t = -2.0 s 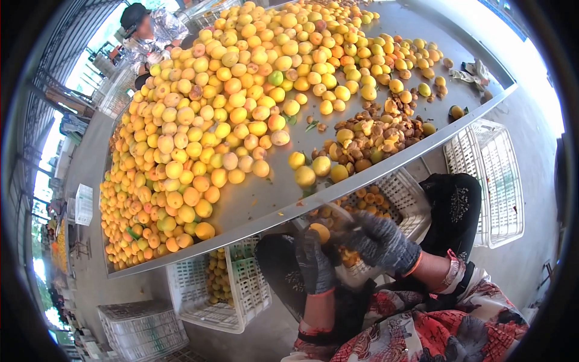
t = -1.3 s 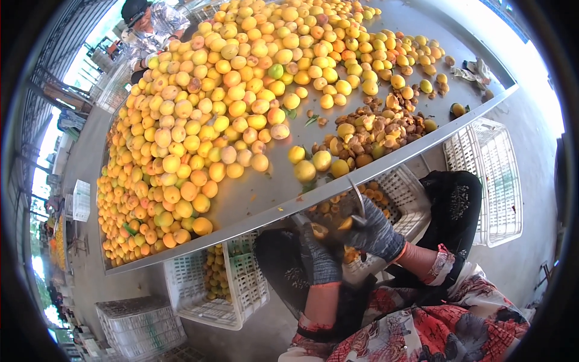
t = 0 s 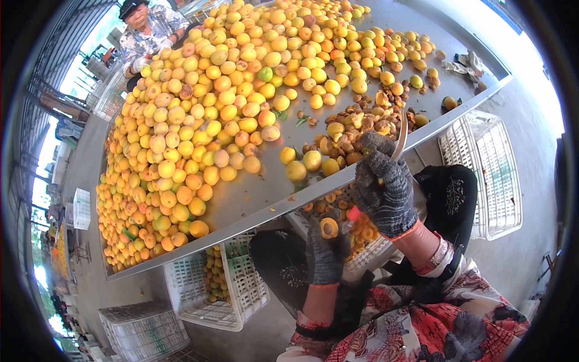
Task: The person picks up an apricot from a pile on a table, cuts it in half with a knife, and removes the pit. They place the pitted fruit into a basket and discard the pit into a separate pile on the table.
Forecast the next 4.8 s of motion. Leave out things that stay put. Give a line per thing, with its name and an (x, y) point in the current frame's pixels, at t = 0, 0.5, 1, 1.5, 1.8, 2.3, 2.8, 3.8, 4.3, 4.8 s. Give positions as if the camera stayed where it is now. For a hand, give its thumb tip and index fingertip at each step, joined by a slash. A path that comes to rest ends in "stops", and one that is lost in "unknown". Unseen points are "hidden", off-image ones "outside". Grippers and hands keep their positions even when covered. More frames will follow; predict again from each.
curved knife: (396, 152) (368, 166) (366, 156) (354, 183) (325, 221) (317, 227) (322, 147) (191, 115) (237, 227) (343, 237)
deep orange apricot: hidden hidden hidden hidden hidden hidden hidden (198, 115) (229, 242) (297, 257)
left hand: (334, 223)/(333, 215) (315, 218)/(323, 210) (323, 221)/(323, 216) (342, 217)/(337, 211) (312, 214)/(323, 209) (314, 223)/(325, 218) (320, 230)/(319, 221) (277, 231)/(284, 223) (242, 255)/(255, 233) (290, 272)/(290, 247)
right hand: (379, 155)/(365, 144) (342, 184)/(336, 170) (345, 169)/(340, 166) (330, 202)/(325, 189) (329, 226)/(319, 213) (324, 241)/(317, 229) (325, 170)/(322, 147) (206, 119)/(195, 107) (242, 259)/(221, 219) (349, 264)/(336, 232)

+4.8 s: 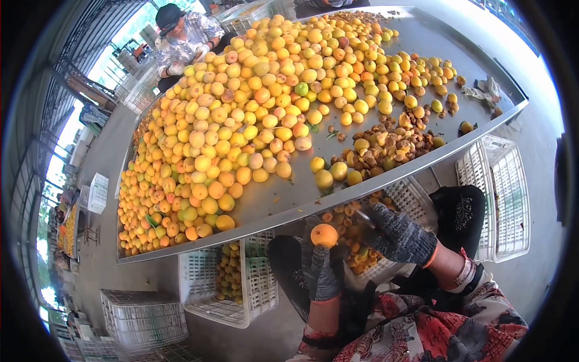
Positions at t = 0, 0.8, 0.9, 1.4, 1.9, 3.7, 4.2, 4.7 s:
curved knife: (364, 217) (346, 230) (346, 230) (342, 227) (345, 226) (377, 195) (378, 203) (397, 166)
deep orange apricot: (324, 236) (336, 233) (337, 232) (329, 224) (334, 223) (341, 221) (338, 223) (352, 227)
left hand: (318, 246)/(318, 229) (337, 241)/(324, 226) (339, 240)/(325, 224) (318, 231)/(323, 223) (329, 227)/(332, 218) (324, 218)/(337, 212) (331, 221)/(335, 211) (346, 218)/(351, 214)
right hand: (367, 241)/(359, 213) (360, 256)/(352, 240) (359, 252)/(352, 239) (354, 256)/(346, 238) (356, 250)/(345, 232) (366, 212)/(363, 204) (375, 217)/(368, 209) (379, 176)/(369, 166)

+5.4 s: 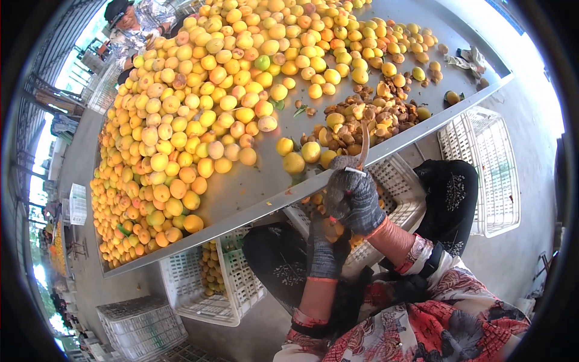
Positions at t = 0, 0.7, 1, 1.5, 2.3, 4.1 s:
curved knife: (362, 160) (326, 236) (341, 219) (359, 179) (277, 129) (337, 229)
yellow apricot: (293, 163) (293, 163) (293, 163) (293, 163) (293, 163) (295, 225)
left hand: (344, 223)/(331, 210) (338, 226)/(336, 218) (301, 213)/(317, 206) (335, 234)/(331, 222) (297, 228)/(304, 217) (278, 252)/(299, 211)
right hand: (344, 182)/(341, 183) (338, 243)/(325, 229) (348, 228)/(336, 214) (350, 211)/(344, 188) (283, 147)/(279, 132) (359, 250)/(352, 222)

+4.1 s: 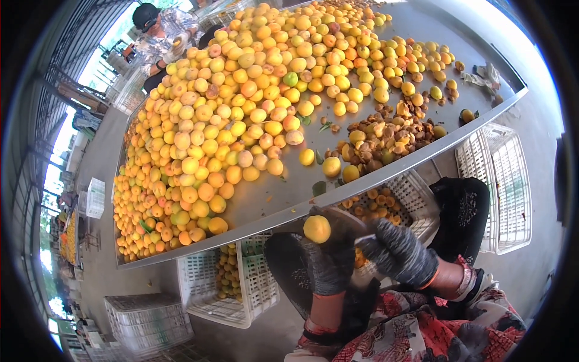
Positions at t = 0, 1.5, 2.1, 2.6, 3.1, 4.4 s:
curved knife: (355, 226) (352, 239) (359, 236) (353, 226) (355, 219) (356, 212)
yellow apricot: (317, 229) (340, 245) (351, 244) (339, 228) (346, 227) (344, 219)
left hand: (304, 243)/(323, 211) (333, 255)/(332, 225) (345, 251)/(344, 232) (333, 233)/(342, 213) (344, 230)/(343, 214) (342, 217)/(341, 206)
right hand: (372, 245)/(367, 221) (376, 262)/(362, 247) (379, 259)/(370, 244) (367, 248)/(361, 231) (365, 250)/(362, 235) (372, 238)/(363, 216)

